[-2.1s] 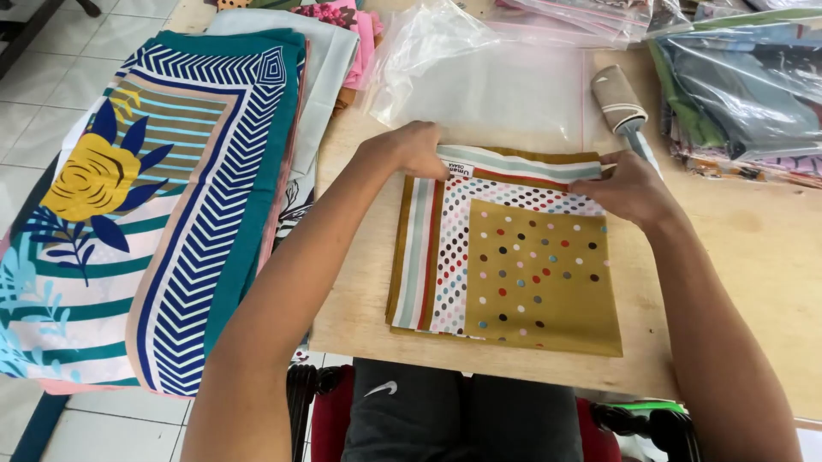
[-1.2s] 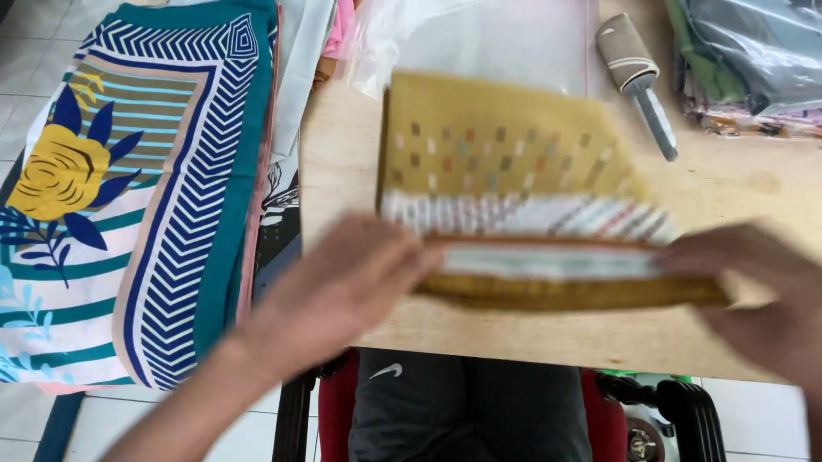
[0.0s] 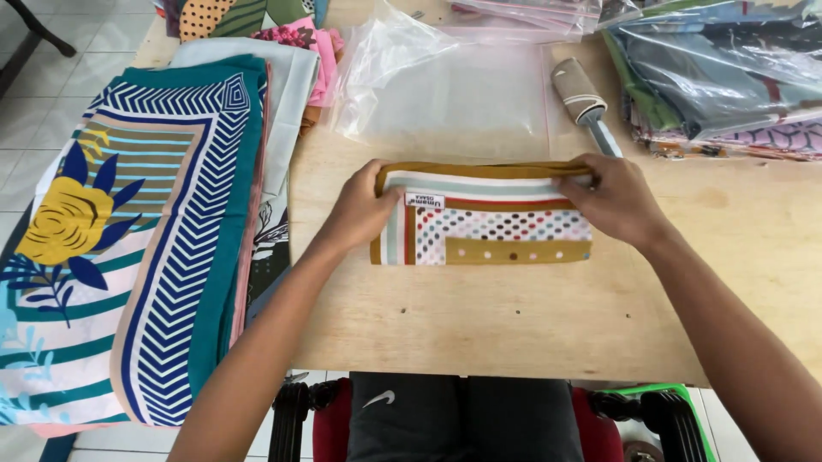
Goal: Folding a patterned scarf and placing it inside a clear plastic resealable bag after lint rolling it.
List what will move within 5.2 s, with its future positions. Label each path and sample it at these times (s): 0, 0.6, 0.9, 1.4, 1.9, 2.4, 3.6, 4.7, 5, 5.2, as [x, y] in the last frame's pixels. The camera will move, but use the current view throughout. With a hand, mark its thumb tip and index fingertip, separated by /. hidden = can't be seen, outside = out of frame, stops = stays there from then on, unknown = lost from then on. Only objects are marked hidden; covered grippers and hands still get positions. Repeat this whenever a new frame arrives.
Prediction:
left hand: [402, 191]/[401, 166] [397, 182]/[398, 163] [401, 179]/[398, 161] [397, 182]/[398, 158] [398, 182]/[398, 159] [399, 182]/[399, 160] [400, 184]/[396, 160] [467, 203]/[456, 165] [465, 196]/[448, 159] [469, 210]/[448, 167]
right hand: [557, 183]/[562, 171] [551, 182]/[545, 138] [555, 181]/[566, 132] [557, 183]/[564, 136] [552, 184]/[556, 143] [539, 182]/[553, 145] [548, 179]/[554, 124] [518, 200]/[502, 167] [543, 179]/[565, 128] [548, 182]/[575, 147]

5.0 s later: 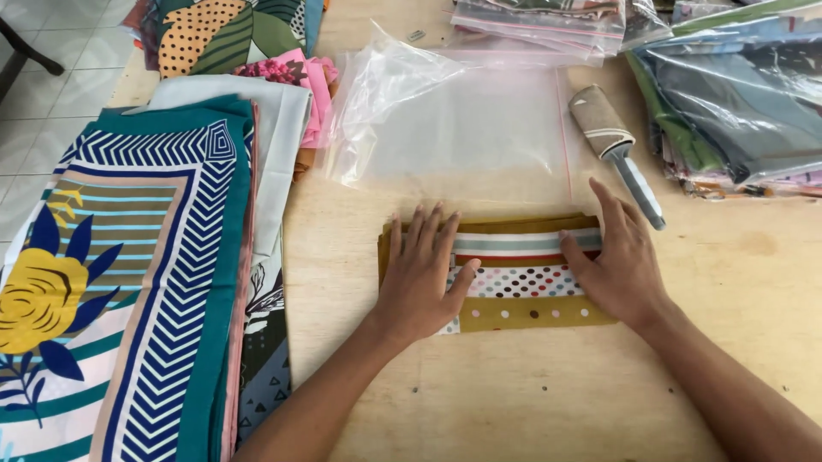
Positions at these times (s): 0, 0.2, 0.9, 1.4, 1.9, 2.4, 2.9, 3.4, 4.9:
mustard polka-dot scarf: [498, 273] [500, 274] [500, 276] [500, 276] [499, 276] [504, 278] [505, 283] [505, 290] [490, 347]
left hand: [481, 264]/[459, 216] [485, 277]/[459, 222] [481, 275]/[455, 217] [480, 274]/[453, 218] [475, 269]/[451, 213] [462, 255]/[447, 226] [461, 254]/[447, 230] [457, 248]/[449, 226] [609, 415]/[601, 350]
right hand: [568, 237]/[592, 178] [572, 238]/[602, 196] [572, 256]/[601, 248] [573, 250]/[615, 268] [579, 248]/[606, 267] [575, 250]/[592, 246] [576, 251]/[602, 262] [583, 249]/[622, 265] [599, 384]/[611, 382]

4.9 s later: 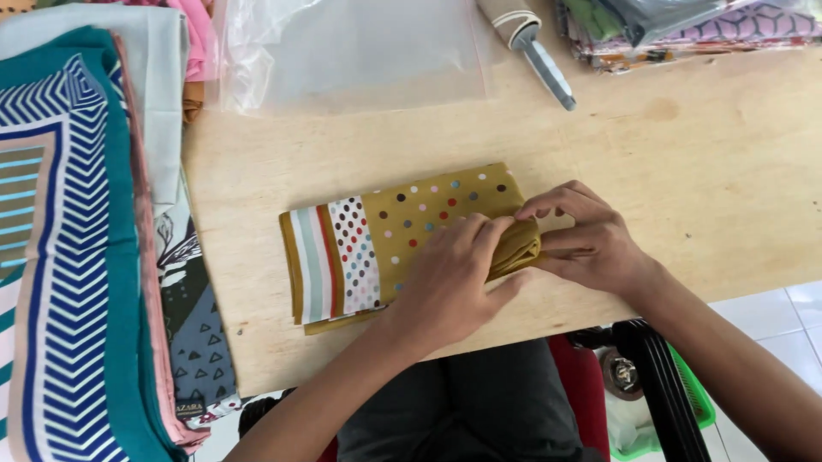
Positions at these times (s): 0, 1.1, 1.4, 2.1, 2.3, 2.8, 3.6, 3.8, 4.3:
mustard polka-dot scarf: [408, 244] [406, 244] [406, 244] [395, 249] [393, 249] [400, 244] [410, 242] [415, 243] [492, 241]
clear resealable plastic bag: [360, 49] [360, 49] [360, 49] [360, 49] [360, 49] [360, 49] [363, 37] [356, 31] [343, 109]
left hand: [521, 279]/[510, 224] [499, 245]/[503, 246] [515, 272]/[509, 249] [481, 257]/[475, 266] [475, 260]/[471, 273] [463, 265]/[473, 271] [379, 110]/[387, 84] [359, 91]/[378, 67] [227, 169]/[280, 152]
right hand: [512, 256]/[525, 253] [536, 257]/[502, 240] [519, 245]/[498, 236] [499, 261]/[485, 234] [502, 250]/[483, 243] [509, 242]/[497, 266] [474, 235]/[493, 256] [481, 234]/[495, 268] [580, 241]/[578, 247]

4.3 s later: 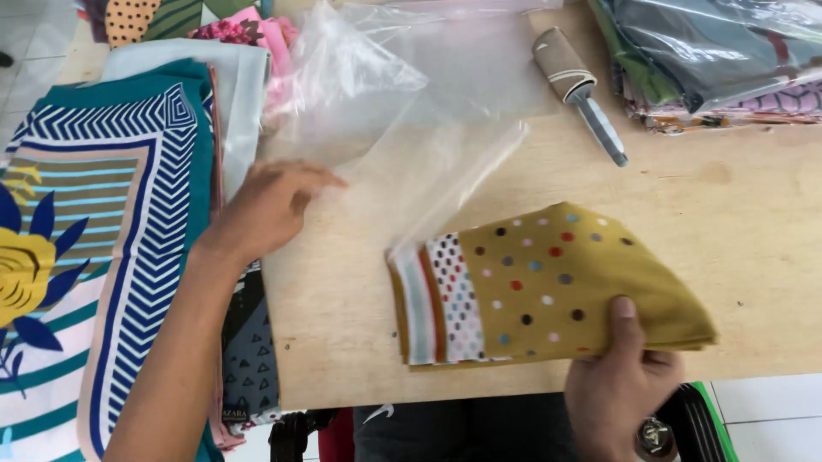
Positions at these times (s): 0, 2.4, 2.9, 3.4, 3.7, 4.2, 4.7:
mustard polka-dot scarf: [539, 289] [791, 454] [633, 342] [569, 297] [545, 280] [535, 274] [537, 269]
clear resealable plastic bag: [405, 148] [373, 179] [388, 156] [384, 152] [372, 148] [396, 129] [400, 119]
left hand: [298, 196]/[347, 185] [734, 431]/[768, 370] [448, 241]/[446, 208] [450, 246]/[445, 231] [446, 233]/[448, 238] [430, 252]/[440, 254] [418, 210]/[419, 213]

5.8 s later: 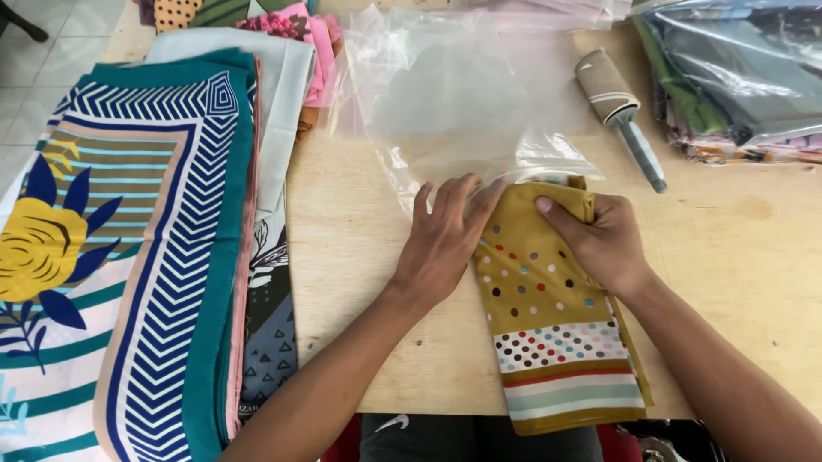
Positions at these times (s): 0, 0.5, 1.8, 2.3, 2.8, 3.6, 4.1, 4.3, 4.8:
mustard polka-dot scarf: [555, 302] [534, 300] [496, 223] [503, 230] [528, 238] [509, 269] [529, 246] [522, 230] [519, 240]
clear resealable plastic bag: [469, 109] [459, 117] [452, 121] [463, 149] [465, 183] [522, 315] [540, 306] stops
left hand: [451, 229]/[499, 181] [469, 243]/[518, 194] [429, 186]/[365, 186] [498, 203]/[474, 196] [534, 263]/[501, 239] [626, 405]/[621, 379] [638, 404]/[651, 385] [641, 391]/[659, 383] [651, 396]/[673, 385]
right hand: [544, 204]/[555, 232] [501, 189]/[502, 197] [474, 146]/[479, 115] [479, 142]/[476, 138] [492, 141]/[507, 149] [458, 204]/[442, 187] [432, 210]/[439, 194] [465, 203]/[430, 182] [438, 229]/[434, 198]

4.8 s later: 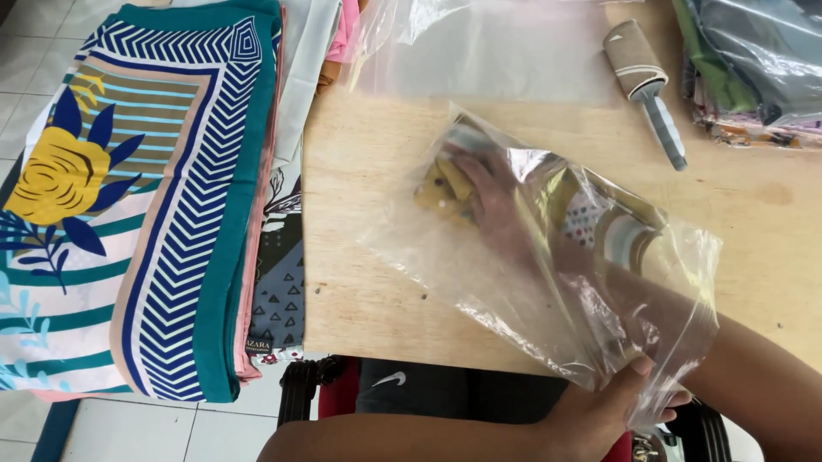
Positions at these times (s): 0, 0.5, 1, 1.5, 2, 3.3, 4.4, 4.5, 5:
mustard polka-dot scarf: [533, 199] [535, 199] [532, 204] [542, 235] [533, 229] [500, 256] [473, 266] [476, 260] [546, 186]
clear resealable plastic bag: [546, 257] [561, 264] [565, 263] [573, 278] [574, 271] [550, 282] [512, 299] [512, 291] [573, 214]
left hand: [650, 360]/[672, 355] [609, 371]/[607, 376] [612, 363]/[615, 365] [620, 377]/[628, 365] [614, 378]/[607, 374] [600, 385]/[591, 364] [621, 419]/[599, 405] [580, 391]/[593, 370] [578, 352]/[572, 371]
right hand: [453, 184]/[452, 152] [539, 138]/[484, 117] [506, 190]/[509, 157] [507, 263]/[500, 266] [442, 249]/[428, 232] [404, 264]/[393, 235] [425, 265]/[390, 225] [440, 244]/[426, 206] [506, 162]/[493, 138]

